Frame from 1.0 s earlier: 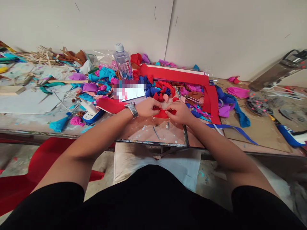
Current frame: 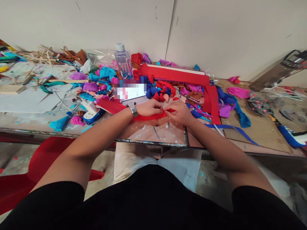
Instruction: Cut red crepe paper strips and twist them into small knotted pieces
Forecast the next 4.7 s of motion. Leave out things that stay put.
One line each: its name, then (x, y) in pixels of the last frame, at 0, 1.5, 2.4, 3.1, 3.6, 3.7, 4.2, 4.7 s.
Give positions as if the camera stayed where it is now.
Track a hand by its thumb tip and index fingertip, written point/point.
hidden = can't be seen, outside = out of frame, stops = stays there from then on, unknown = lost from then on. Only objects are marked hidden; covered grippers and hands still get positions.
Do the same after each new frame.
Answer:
left hand: (162, 112)/(160, 116) (164, 109)/(160, 113) (164, 108)/(160, 113) (165, 108)/(163, 110) (165, 107)/(164, 109) (165, 107)/(163, 109) (162, 111)/(162, 111) (163, 111)/(161, 112)

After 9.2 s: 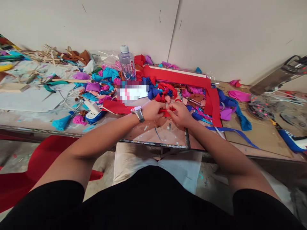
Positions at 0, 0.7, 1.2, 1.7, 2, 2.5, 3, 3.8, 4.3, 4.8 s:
left hand: (163, 114)/(162, 113) (166, 110)/(164, 113) (165, 108)/(162, 112) (166, 110)/(164, 112) (166, 110)/(165, 111) (166, 111)/(166, 112) (165, 111)/(164, 113) (164, 111)/(162, 114) (161, 108)/(161, 111) (162, 112)/(162, 114)

